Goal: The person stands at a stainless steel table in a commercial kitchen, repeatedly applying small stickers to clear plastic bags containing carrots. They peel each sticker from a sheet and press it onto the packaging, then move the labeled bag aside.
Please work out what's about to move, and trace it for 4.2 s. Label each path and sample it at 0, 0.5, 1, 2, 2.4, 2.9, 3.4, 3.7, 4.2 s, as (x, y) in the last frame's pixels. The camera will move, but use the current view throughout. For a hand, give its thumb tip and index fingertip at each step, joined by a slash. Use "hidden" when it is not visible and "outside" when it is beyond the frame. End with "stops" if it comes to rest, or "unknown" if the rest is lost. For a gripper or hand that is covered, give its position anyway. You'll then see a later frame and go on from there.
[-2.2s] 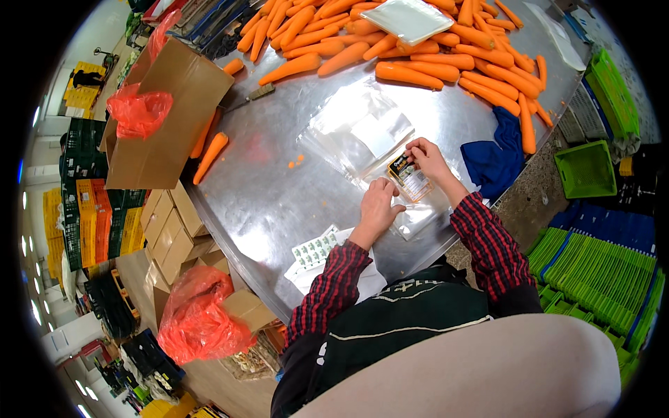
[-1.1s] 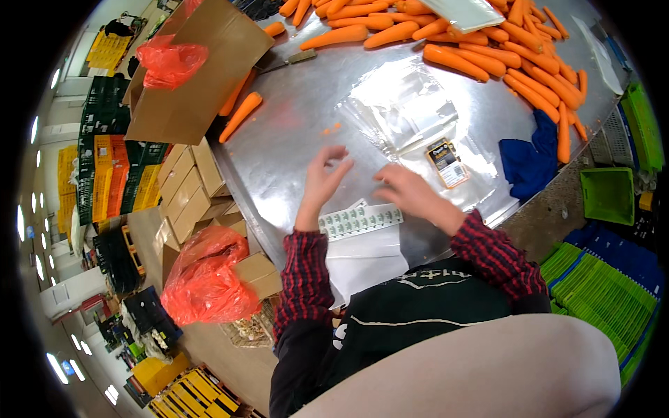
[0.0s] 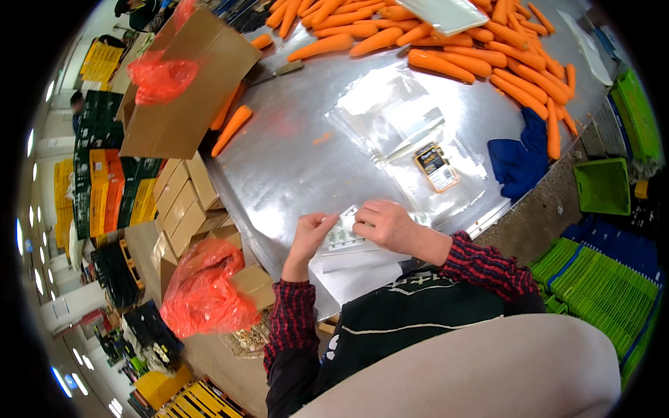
white sheet of small green stickers: (353, 246) (384, 247) (384, 247) (384, 247) (384, 247) (384, 247) (384, 247) (368, 250) (368, 247)
clear plastic bag with black label: (439, 176) (438, 176) (431, 135) (390, 111) hidden hidden hidden hidden hidden
clear plastic bag with black label: hidden hidden (441, 179) (436, 178) (438, 158) (387, 115) hidden hidden hidden
clear plastic bag with black label: hidden hidden hidden hidden (442, 186) (437, 181) (416, 126) (385, 118) (385, 118)
left hand: (334, 218)/(334, 225) (422, 196)/(419, 183) (387, 153)/(384, 154) (423, 183)/(418, 176) (404, 167)/(399, 166) (426, 194)/(421, 185) (397, 150)/(397, 156) (356, 144)/(357, 139) (339, 230)/(339, 232)
right hand: (368, 225)/(368, 222) (441, 164)/(444, 165) (486, 140)/(485, 148) (438, 163)/(440, 153) (484, 129)/(479, 126) (437, 153)/(434, 144) (476, 133)/(477, 130) (381, 232)/(382, 219) (381, 220)/(385, 210)

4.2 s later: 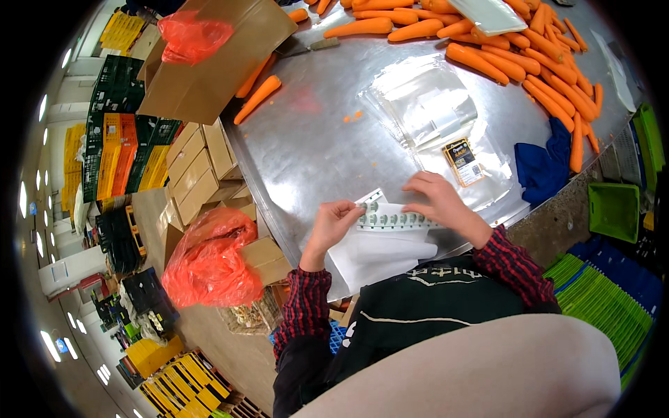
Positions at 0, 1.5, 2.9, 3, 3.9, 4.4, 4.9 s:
white sheet of small green stickers: (389, 231) (410, 218) (401, 220) (404, 212) (400, 217) (416, 202) (416, 202)
clear plastic bag with black label: (466, 171) (480, 158) hidden hidden hidden hidden hidden
clear plastic bag with black label: hidden hidden (468, 169) (468, 169) (468, 169) (468, 171) (429, 100)
left hand: (361, 211)/(360, 213) (439, 163)/(437, 161) (396, 203)/(389, 196) (395, 199)/(388, 194) (381, 211)/(378, 201) (457, 184)/(452, 177) (441, 154)/(435, 147)
right hand: (406, 205)/(411, 195) (525, 142)/(521, 148) (419, 198)/(420, 186) (423, 192)/(426, 188) (449, 191)/(450, 191) (483, 154)/(486, 159) (471, 156)/(475, 152)

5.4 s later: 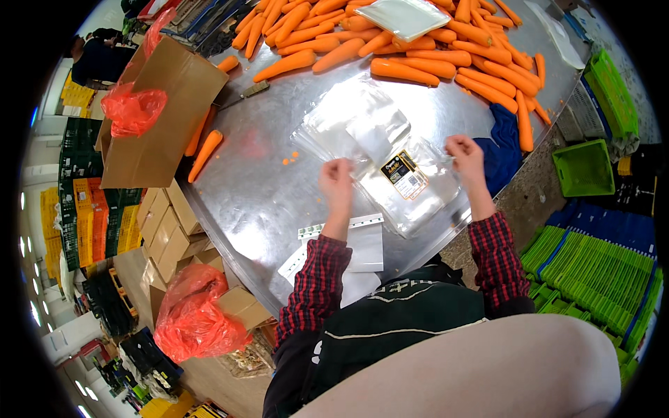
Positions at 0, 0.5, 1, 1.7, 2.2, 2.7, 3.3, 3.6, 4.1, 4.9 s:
white sheet of small green stickers: (358, 242) (358, 242) (358, 242) (358, 242) (338, 245) (337, 247) (356, 254) stops
clear plastic bag with black label: (389, 141) (356, 125) hidden hidden hidden hidden hidden hidden hidden hidden
clear plastic bag with black label: (409, 186) (412, 184) (355, 124) hidden hidden hidden hidden hidden hidden hidden
clear plastic bag with black label: hidden hidden (412, 186) (373, 127) (355, 125) (355, 125) (355, 125) (355, 125) hidden hidden
clear plastic bag with black label: hidden hidden hidden (411, 183) (411, 183) (411, 183) (411, 183) (418, 183) (359, 124) hidden
clear plastic bag with black label: hidden hidden hidden hidden hidden hidden hidden hidden (413, 181) (368, 129)
left hand: (354, 164)/(354, 166) (397, 197)/(393, 193) (399, 196)/(393, 187) (332, 157)/(333, 162) (310, 229)/(310, 236) (310, 229)/(310, 234) (371, 200)/(367, 191) (397, 190)/(392, 190) (341, 157)/(338, 156) (360, 160)/(362, 164)
right hand: (447, 143)/(448, 143) (433, 150)/(435, 144) (410, 157)/(407, 153) (455, 124)/(451, 125) (352, 227)/(356, 218) (355, 223)/(358, 216) (413, 168)/(417, 170) (441, 143)/(441, 148) (426, 158)/(427, 150) (432, 136)/(434, 131)

